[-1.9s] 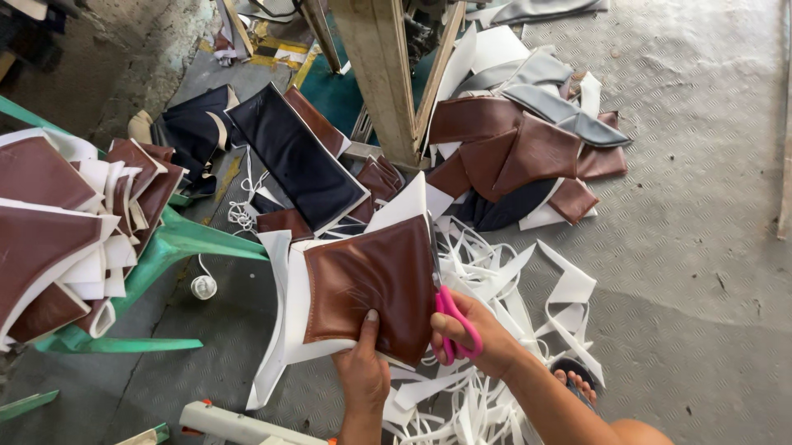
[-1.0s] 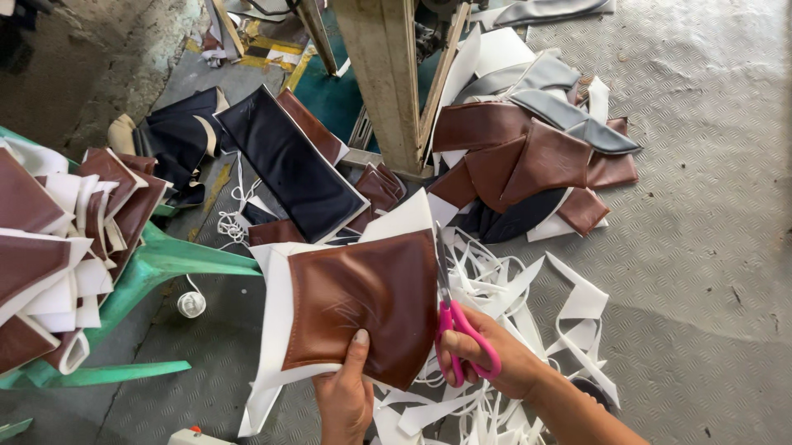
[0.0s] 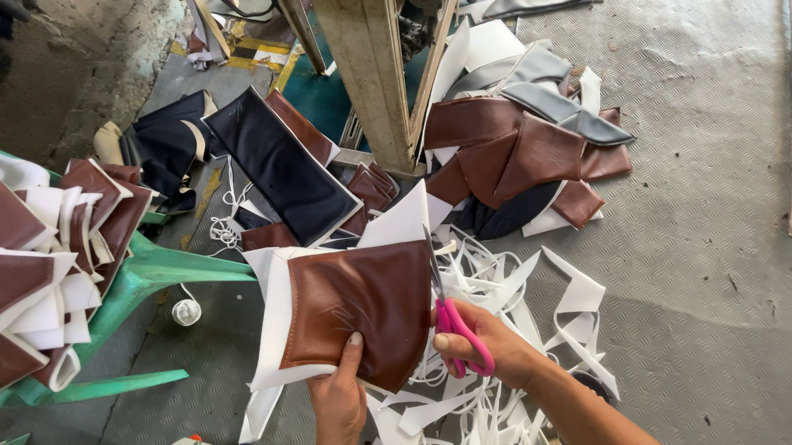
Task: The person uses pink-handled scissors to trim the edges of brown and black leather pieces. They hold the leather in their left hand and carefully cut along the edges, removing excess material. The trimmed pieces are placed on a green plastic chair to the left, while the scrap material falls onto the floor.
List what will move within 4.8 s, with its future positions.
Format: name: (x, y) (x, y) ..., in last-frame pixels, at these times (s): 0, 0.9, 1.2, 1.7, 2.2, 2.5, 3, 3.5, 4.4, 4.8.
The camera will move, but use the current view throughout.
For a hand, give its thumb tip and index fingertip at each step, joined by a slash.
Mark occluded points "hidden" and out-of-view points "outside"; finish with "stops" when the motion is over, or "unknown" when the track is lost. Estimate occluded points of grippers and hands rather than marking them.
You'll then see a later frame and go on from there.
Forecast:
pink-handled scissors: (447, 311) (448, 318) (460, 358) stops
brown leather piece with white backing: (355, 309) (330, 306) (314, 318) (312, 329) (308, 328) (306, 328) (332, 329) (340, 327) (353, 339) (359, 339)
left hand: (358, 340)/(328, 314) (323, 336)/(302, 311) (289, 344)/(279, 313) (286, 355)/(274, 321) (285, 357)/(273, 324) (285, 357)/(270, 324) (311, 357)/(297, 321) (320, 355)/(306, 318) (329, 362)/(319, 322) (334, 360)/(324, 321)
right hand: (437, 335)/(428, 326) (438, 342)/(433, 339) (480, 397)/(455, 382) (478, 408)/(459, 389) (471, 406)/(458, 387) (471, 404)/(458, 387) (466, 402)/(453, 383) (473, 405)/(449, 381) (472, 408)/(450, 391) (458, 402)/(435, 383)

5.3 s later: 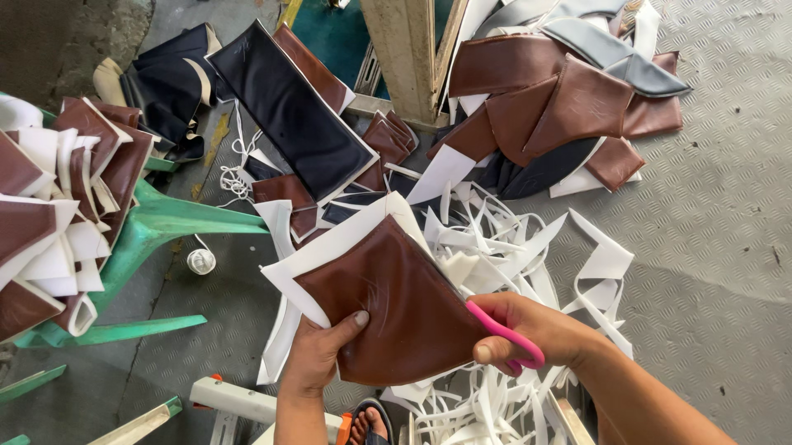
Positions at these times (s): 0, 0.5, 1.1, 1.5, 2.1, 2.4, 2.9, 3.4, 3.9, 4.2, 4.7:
pink-handled scissors: (479, 311) (476, 307) (477, 298) (480, 286) (503, 269) (488, 324) (478, 319) (476, 317) (476, 311) (479, 307) (490, 304)
brown leather piece with white backing: (387, 299) (403, 311) (415, 325) (425, 341) (411, 269) (333, 267) (347, 274) (346, 273) (359, 275) (363, 272) (387, 277)
left hand: (362, 316)/(353, 279) (372, 325)/(365, 286) (386, 335)/(381, 294) (392, 345)/(397, 305) (385, 295)/(388, 276) (307, 301)/(304, 274) (315, 303)/(313, 276) (315, 303)/(314, 278) (333, 306)/(331, 276) (339, 304)/(339, 275) (363, 305)/(360, 275)
right hand: (484, 351)/(454, 339) (472, 345)/(446, 325) (473, 336)/(451, 311) (468, 322)/(455, 298) (464, 289)/(466, 270) (503, 368)/(474, 343) (488, 368)/(469, 339) (481, 365)/(468, 335) (474, 353)/(465, 329) (469, 348)/(470, 328) (467, 334)/(455, 302)

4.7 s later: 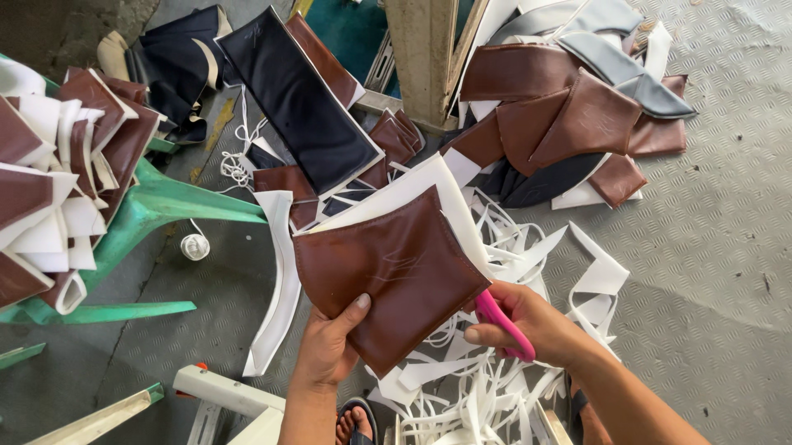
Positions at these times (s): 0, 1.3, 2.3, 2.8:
pink-handled scissors: (491, 307) (514, 316) (522, 342) (521, 356)
brown leather piece with white backing: (389, 272) (427, 302) (377, 336) (372, 339)
left hand: (363, 299)/(361, 268) (398, 321)/(396, 291) (340, 345)/(347, 316) (336, 348)/(346, 330)
right hand: (466, 334)/(455, 302) (477, 309)/(469, 286) (541, 401)/(509, 361) (538, 412)/(507, 366)

